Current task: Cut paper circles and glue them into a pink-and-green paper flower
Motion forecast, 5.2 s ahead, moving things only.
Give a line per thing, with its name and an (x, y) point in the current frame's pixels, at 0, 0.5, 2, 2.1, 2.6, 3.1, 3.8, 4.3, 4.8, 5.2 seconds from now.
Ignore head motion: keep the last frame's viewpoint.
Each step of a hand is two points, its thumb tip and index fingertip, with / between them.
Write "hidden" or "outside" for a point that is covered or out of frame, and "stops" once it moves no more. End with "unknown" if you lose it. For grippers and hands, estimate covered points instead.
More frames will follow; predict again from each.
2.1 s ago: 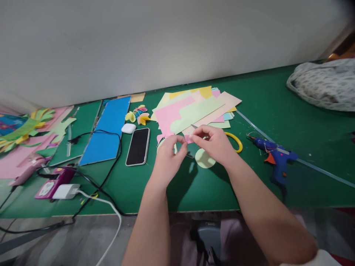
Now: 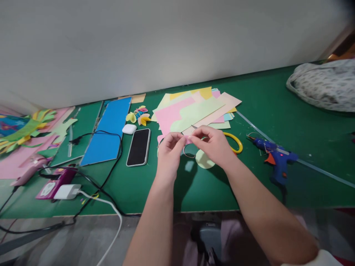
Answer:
left hand: (187, 137)/(185, 139) (189, 138)/(187, 139) (187, 144)/(187, 146) (186, 145)/(187, 146) (186, 143)/(187, 145) (186, 144)/(187, 146) (186, 146)/(187, 148) (186, 140)/(186, 142) (185, 139)/(184, 141) (186, 138)/(185, 139)

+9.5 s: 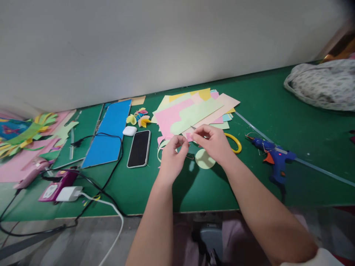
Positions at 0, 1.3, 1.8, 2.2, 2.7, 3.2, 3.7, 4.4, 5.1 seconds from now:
small folded pink paper petal: (189, 137) (185, 140) (187, 142) (188, 145) (182, 140) (184, 150) (184, 135) (184, 138) (185, 135)
left hand: (188, 142)/(188, 145) (181, 137)/(183, 141) (182, 136)/(184, 142) (186, 138)/(183, 136) (178, 134)/(179, 133) (189, 142)/(188, 134) (179, 136)/(179, 134) (183, 140)/(184, 141) (180, 137)/(177, 127)
right hand: (191, 135)/(193, 139) (186, 139)/(188, 141) (188, 137)/(189, 141) (186, 139)/(190, 143) (185, 142)/(190, 142) (186, 142)/(187, 142) (192, 133)/(192, 135) (189, 136)/(187, 138) (192, 133)/(190, 136)

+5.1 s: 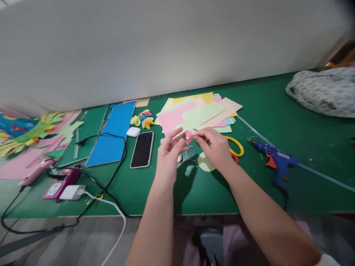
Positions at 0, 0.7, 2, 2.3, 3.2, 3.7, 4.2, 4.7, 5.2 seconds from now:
left hand: (185, 138)/(182, 129) (185, 139)/(183, 127) (183, 138)/(182, 127) (182, 137)/(182, 130) (188, 139)/(186, 135) (191, 139)/(191, 132) (196, 143)/(187, 132) (190, 140)/(187, 134) (189, 139)/(187, 135)

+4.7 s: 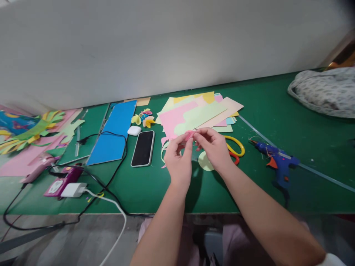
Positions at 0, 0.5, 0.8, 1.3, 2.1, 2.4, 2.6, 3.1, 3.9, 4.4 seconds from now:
small folded pink paper petal: (190, 135) (190, 134) (190, 134) (191, 136) (188, 138) (188, 139) (188, 140) (194, 140) (193, 132) (197, 128)
left hand: (192, 139)/(189, 133) (190, 138)/(188, 134) (191, 138)/(188, 134) (188, 137)/(189, 133) (189, 137)/(183, 132) (190, 138)/(182, 132) (190, 138)/(180, 136) (192, 139)/(193, 133) (191, 140)/(189, 128) (191, 140)/(185, 126)
right hand: (194, 135)/(194, 135) (194, 138)/(192, 139) (194, 138)/(193, 140) (195, 138)/(193, 139) (193, 140)/(191, 141) (193, 137)/(193, 139) (193, 138)/(193, 139) (196, 136)/(194, 138) (198, 133)/(198, 134) (204, 131)/(202, 132)

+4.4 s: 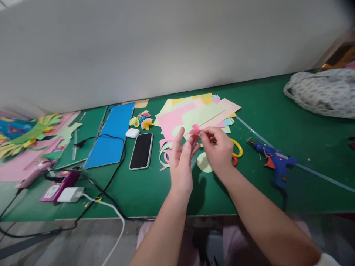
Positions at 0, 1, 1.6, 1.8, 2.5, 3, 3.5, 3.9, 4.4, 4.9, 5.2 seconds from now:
small folded pink paper petal: (195, 130) (194, 131) (193, 135) (190, 139) (187, 138) (193, 138) (195, 131) (193, 133) (190, 135) (189, 135) (188, 140)
left hand: (189, 142)/(182, 128) (186, 148)/(176, 128) (183, 144)/(181, 134) (187, 142)/(181, 135) (183, 139)/(179, 135) (193, 141)/(192, 134) (192, 139)/(190, 134) (188, 136)/(191, 133) (176, 136)/(183, 131) (181, 138)/(183, 130) (186, 142)/(185, 134)
right hand: (202, 133)/(200, 134) (200, 133)/(198, 135) (199, 135)/(197, 136) (195, 138)/(193, 140) (193, 137)/(193, 139) (193, 137)/(193, 139) (200, 132)/(199, 133) (199, 134)/(195, 136) (197, 135)/(194, 138) (197, 134)/(194, 138) (194, 137)/(192, 140)

